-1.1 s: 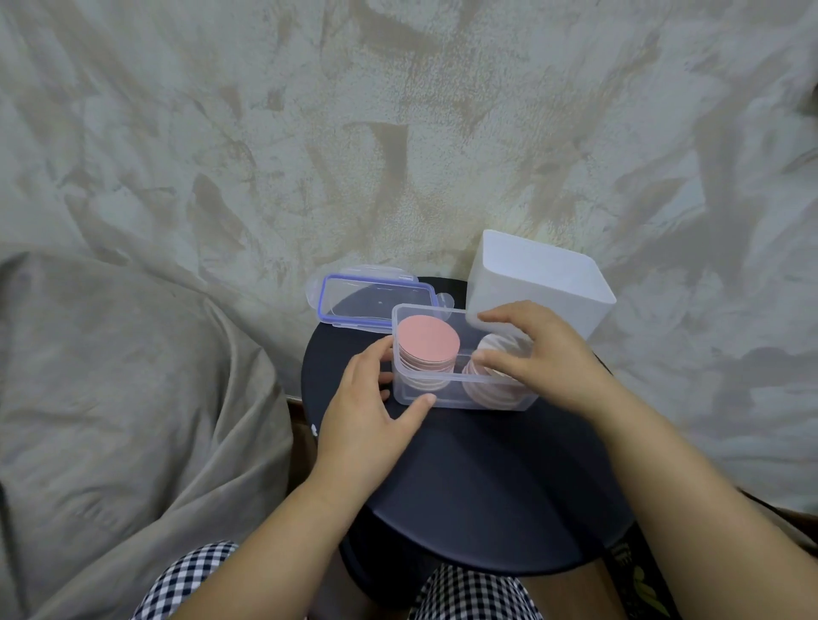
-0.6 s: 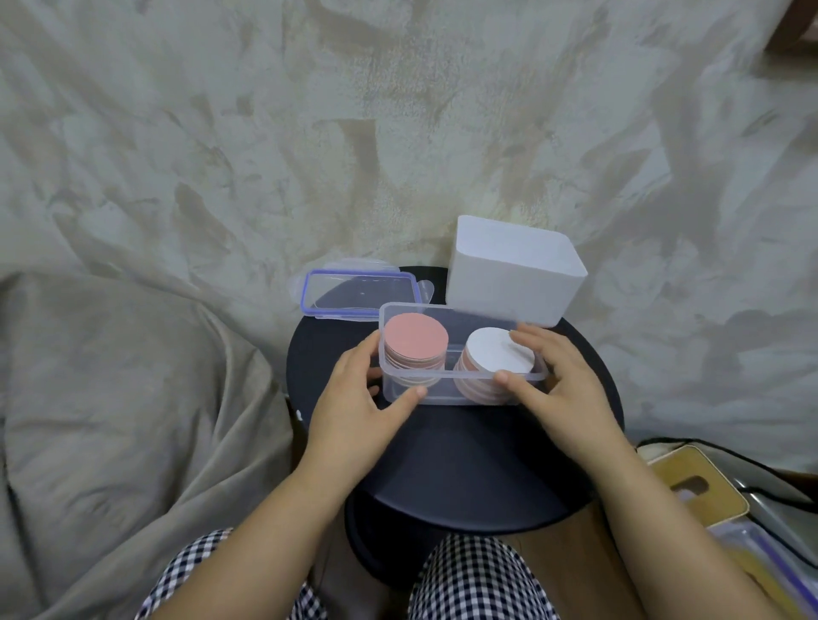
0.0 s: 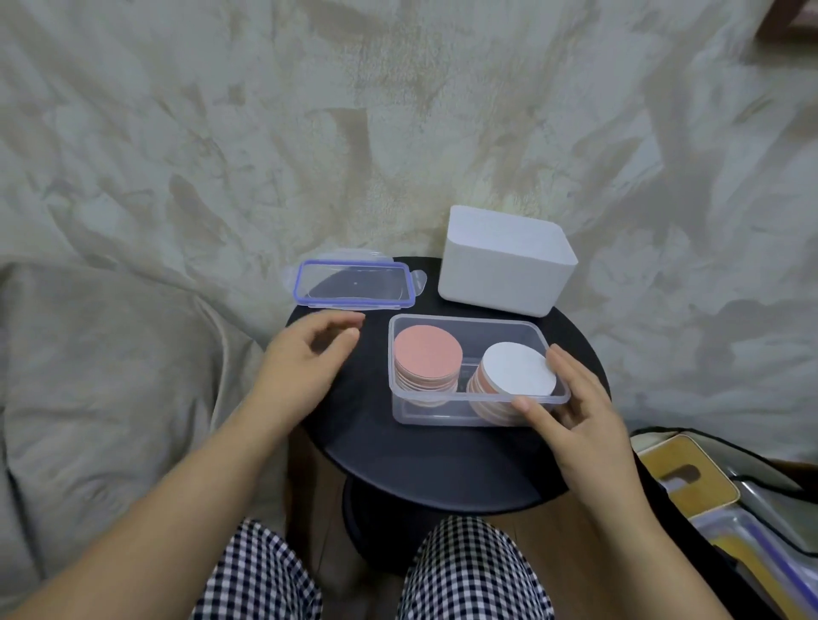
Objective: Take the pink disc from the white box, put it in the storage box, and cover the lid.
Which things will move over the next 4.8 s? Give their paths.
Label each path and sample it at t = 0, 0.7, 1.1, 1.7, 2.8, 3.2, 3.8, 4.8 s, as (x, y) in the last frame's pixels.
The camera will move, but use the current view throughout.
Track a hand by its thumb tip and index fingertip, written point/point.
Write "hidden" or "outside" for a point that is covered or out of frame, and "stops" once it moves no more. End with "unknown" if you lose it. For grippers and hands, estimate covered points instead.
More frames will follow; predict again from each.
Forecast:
clear lid with purple rim: (354, 283) (342, 261) (477, 314) (501, 346) (477, 355) stops
left hand: (355, 332)/(368, 316) (311, 253)/(313, 250) (488, 232)/(497, 182) (403, 313)/(414, 318) (399, 324)/(397, 320) (399, 326)/(395, 321) (395, 335)/(402, 315) (478, 384)/(479, 346)
right hand: (517, 401)/(543, 347) (517, 400)/(547, 348) (574, 338)/(587, 272) (573, 325)/(559, 318) (544, 329)/(554, 321) (540, 328)/(552, 320) (546, 335)/(540, 328) (563, 366)/(562, 340)

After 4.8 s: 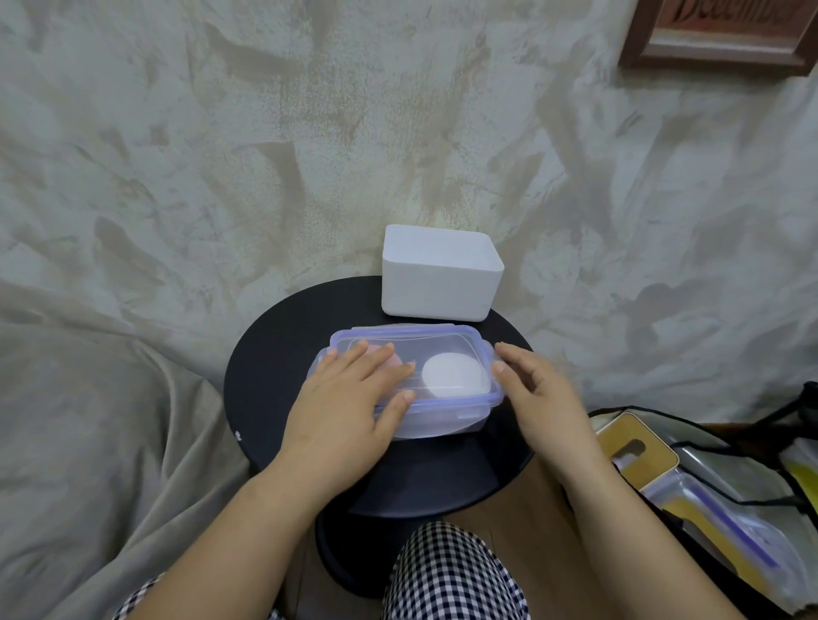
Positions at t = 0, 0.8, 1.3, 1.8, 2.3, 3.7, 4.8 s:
clear plastic storage box: (413, 391) (410, 396) (402, 395) (394, 395) (396, 394) (394, 385) (412, 326)
clear lid with purple rim: (413, 367) (411, 372) (402, 373) (395, 375) (398, 375) (397, 370) (412, 307)
left hand: (409, 389)/(415, 353) (415, 392)/(388, 351) (387, 421)/(340, 334) (381, 435)/(362, 386) (379, 434)/(364, 393) (351, 373)/(335, 323) (384, 330)/(353, 288)
right hand: (493, 362)/(492, 339) (469, 387)/(471, 345) (440, 430)/(457, 357) (433, 429)/(434, 359) (418, 402)/(422, 349) (420, 362)/(430, 309) (444, 332)/(446, 304)

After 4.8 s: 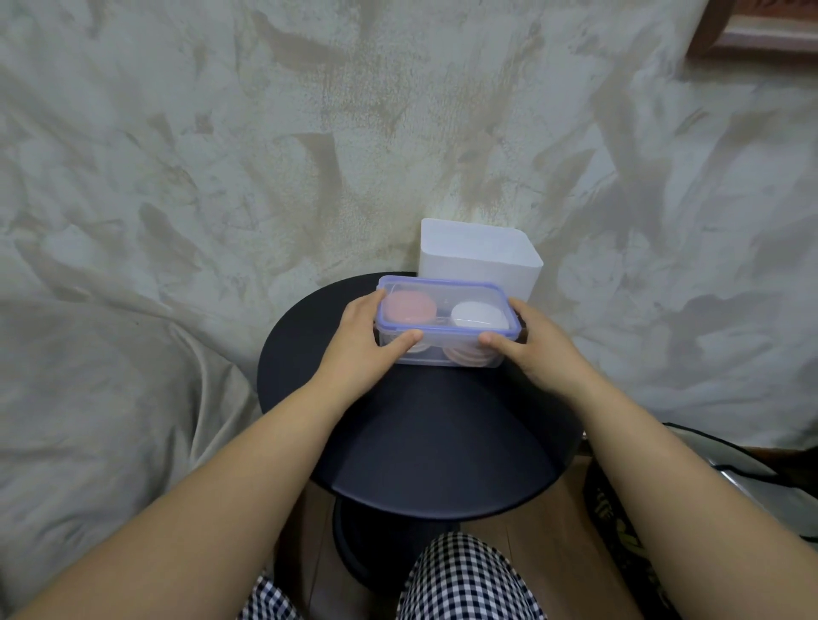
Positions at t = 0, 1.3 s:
clear plastic storage box: (447, 327) (444, 310)
left hand: (418, 329)/(387, 284) (422, 332)/(419, 323)
right hand: (479, 334)/(482, 305) (480, 336)/(481, 327)

